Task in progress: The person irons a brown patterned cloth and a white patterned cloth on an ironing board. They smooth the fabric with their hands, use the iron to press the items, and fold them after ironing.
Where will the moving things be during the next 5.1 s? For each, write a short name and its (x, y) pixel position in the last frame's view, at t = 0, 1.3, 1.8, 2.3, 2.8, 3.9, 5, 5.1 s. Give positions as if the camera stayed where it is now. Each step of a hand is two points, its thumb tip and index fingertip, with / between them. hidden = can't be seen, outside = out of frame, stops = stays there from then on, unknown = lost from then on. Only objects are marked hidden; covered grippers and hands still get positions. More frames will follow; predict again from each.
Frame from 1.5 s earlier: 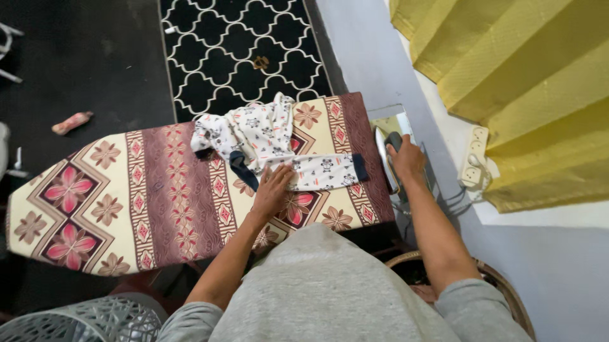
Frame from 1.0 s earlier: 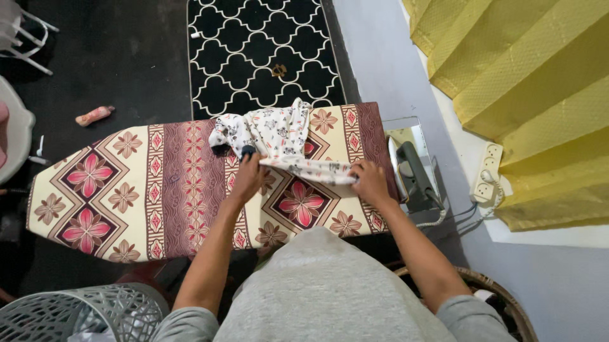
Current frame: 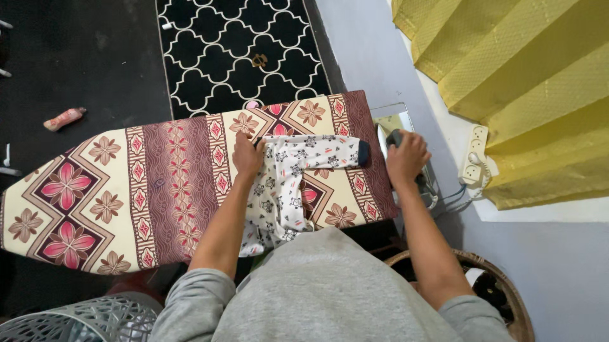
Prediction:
white patterned baby shirt with navy cuffs: (281, 185) (274, 189) (277, 191) (278, 186) (282, 186) (275, 189) (259, 139) (260, 136)
grey electric clothes iron: (400, 160) (324, 154) (306, 156) (334, 160) (393, 163) (409, 168) stops
left hand: (265, 141)/(249, 137) (285, 187)/(259, 143) (287, 190)/(254, 145) (285, 188)/(254, 145) (290, 177)/(281, 145) (259, 159)/(257, 166) (234, 139)/(235, 137) (220, 131)/(221, 129)
right hand: (392, 148)/(402, 135) (307, 156)/(320, 148) (288, 153)/(306, 143) (317, 153)/(336, 147) (390, 144)/(410, 147) (295, 199)/(309, 208) (276, 164)/(271, 158) (292, 153)/(286, 148)

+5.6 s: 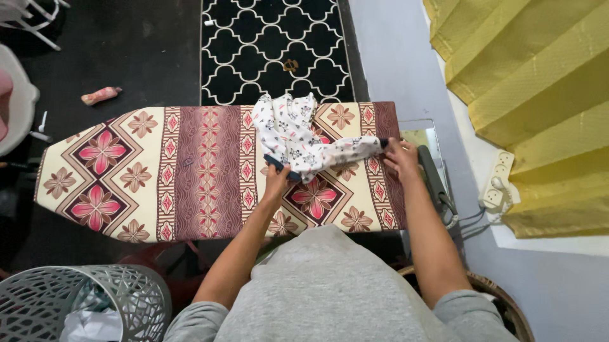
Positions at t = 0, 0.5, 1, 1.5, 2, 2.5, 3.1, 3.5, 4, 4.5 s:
grey electric clothes iron: (428, 177) (428, 177) (428, 177) (428, 177) (428, 177) (428, 177) (428, 177) (428, 177) (421, 170) (375, 173)
left hand: (290, 164)/(288, 164) (303, 170)/(294, 168) (283, 179)/(265, 163) (313, 152)/(315, 145) (320, 186)/(322, 173) (306, 156)/(315, 152) (320, 174)/(320, 170) (314, 148)/(318, 143) (318, 175)/(322, 162) (321, 189)/(316, 173)
right hand: (389, 139)/(394, 142) (374, 146)/(384, 139) (383, 146)/(379, 152) (380, 162)/(391, 161) (379, 156)/(379, 158) (382, 141)/(388, 134) (379, 167)/(387, 149) (390, 166)/(396, 148) (426, 160)/(439, 143) (366, 173)/(371, 160)

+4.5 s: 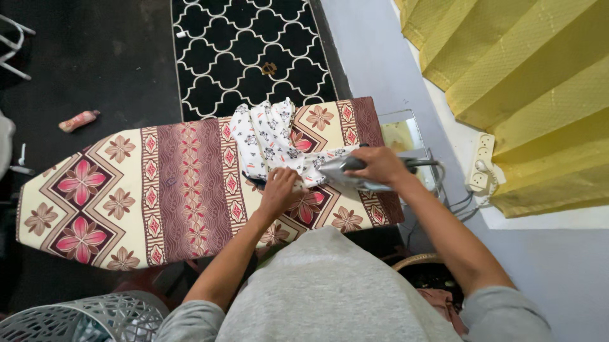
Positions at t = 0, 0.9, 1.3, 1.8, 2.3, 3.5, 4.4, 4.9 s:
white patterned baby shirt with navy cuffs: (270, 145) (270, 151) (266, 151) (272, 150) (273, 150) (274, 186) (285, 181) (280, 188)
grey electric clothes iron: (357, 172) (323, 179) (319, 172) (364, 167) (398, 164) (409, 176) (402, 165) (335, 172)
left hand: (306, 193)/(299, 178) (278, 202)/(279, 199) (277, 201)/(276, 201) (288, 201)/(288, 191) (280, 188)/(287, 178) (233, 164)/(234, 154) (299, 176)/(291, 157) (288, 193)/(271, 150)
right hand: (346, 173)/(350, 159) (313, 185)/(316, 170) (306, 171)/(316, 158) (355, 155)/(368, 145) (395, 148)/(411, 145) (344, 153)/(339, 151) (399, 153)/(413, 147) (326, 172)/(333, 159)

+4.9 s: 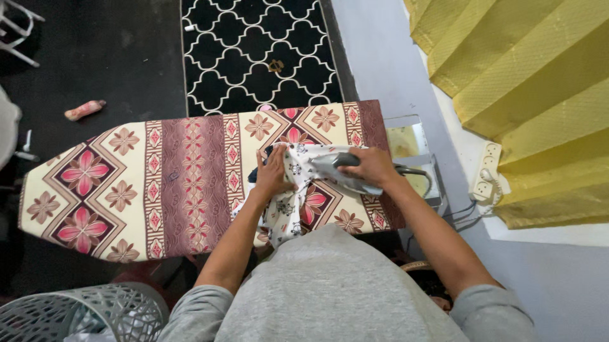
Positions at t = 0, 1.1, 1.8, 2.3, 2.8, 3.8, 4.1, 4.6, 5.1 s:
white patterned baby shirt with navy cuffs: (289, 185) (287, 187) (289, 188) (296, 184) (297, 182) (285, 190) (285, 193) (318, 136) (321, 138)
grey electric clothes iron: (347, 171) (335, 172) (343, 176) (345, 176) (375, 159) (415, 174) stops
left hand: (297, 191)/(282, 147) (293, 194)/(282, 147) (300, 187)/(298, 155) (308, 147)/(306, 146) (305, 147)/(302, 143) (246, 176)/(234, 175) (254, 194)/(251, 193) (281, 107)/(282, 100) (246, 113)/(245, 99)
right hand: (338, 171)/(345, 159) (326, 171)/(331, 157) (333, 179)/(345, 166) (334, 179)/(344, 169) (369, 143)/(385, 142) (375, 150)/(387, 136) (303, 166)/(308, 140) (396, 104)/(395, 113) (301, 191)/(300, 169)

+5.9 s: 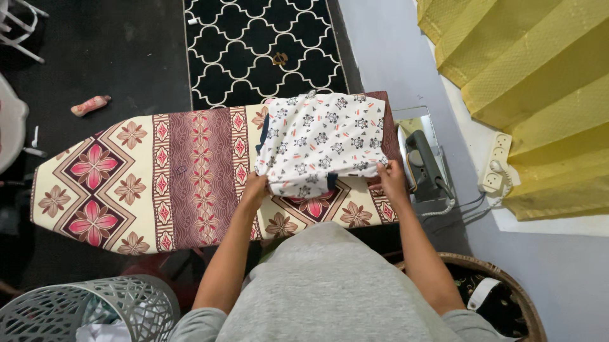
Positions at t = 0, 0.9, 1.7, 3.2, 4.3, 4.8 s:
white patterned baby shirt with navy cuffs: (322, 143) (325, 168) (322, 162) (309, 158) (326, 161) (316, 170)
grey electric clothes iron: (421, 163) (421, 163) (421, 163) (342, 164) (294, 198) (328, 162)
left hand: (268, 177)/(269, 174) (268, 151)/(255, 147) (267, 115)/(266, 103) (264, 179)/(256, 177) (252, 177)/(248, 172) (268, 142)/(261, 140)
right hand: (380, 165)/(381, 167) (378, 134)/(389, 127) (374, 126)/(376, 107) (340, 152)/(348, 147) (285, 197)/(292, 188) (324, 148)/(336, 149)

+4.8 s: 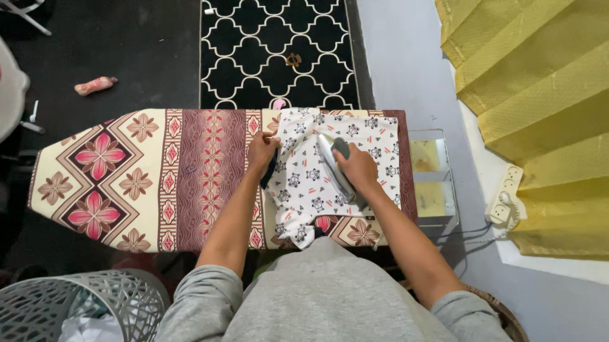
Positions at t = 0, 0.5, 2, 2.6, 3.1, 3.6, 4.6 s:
white patterned baby shirt with navy cuffs: (324, 173) (332, 170) (332, 162) (336, 162) (335, 160) (332, 157) (336, 149)
grey electric clothes iron: (338, 167) (313, 163) (369, 187) (427, 174) (425, 178) (434, 183) (427, 177)
left hand: (278, 139)/(271, 137) (275, 142)/(267, 135) (309, 224)/(317, 218) (296, 169)/(296, 164) (287, 164)/(285, 159) (269, 133)/(269, 126) (281, 182)/(266, 168)
right hand: (335, 152)/(347, 155) (304, 152)/(315, 150) (368, 178)/(381, 176) (429, 160)/(442, 161) (425, 164)/(445, 161) (384, 186)/(384, 179) (429, 171)/(448, 161)

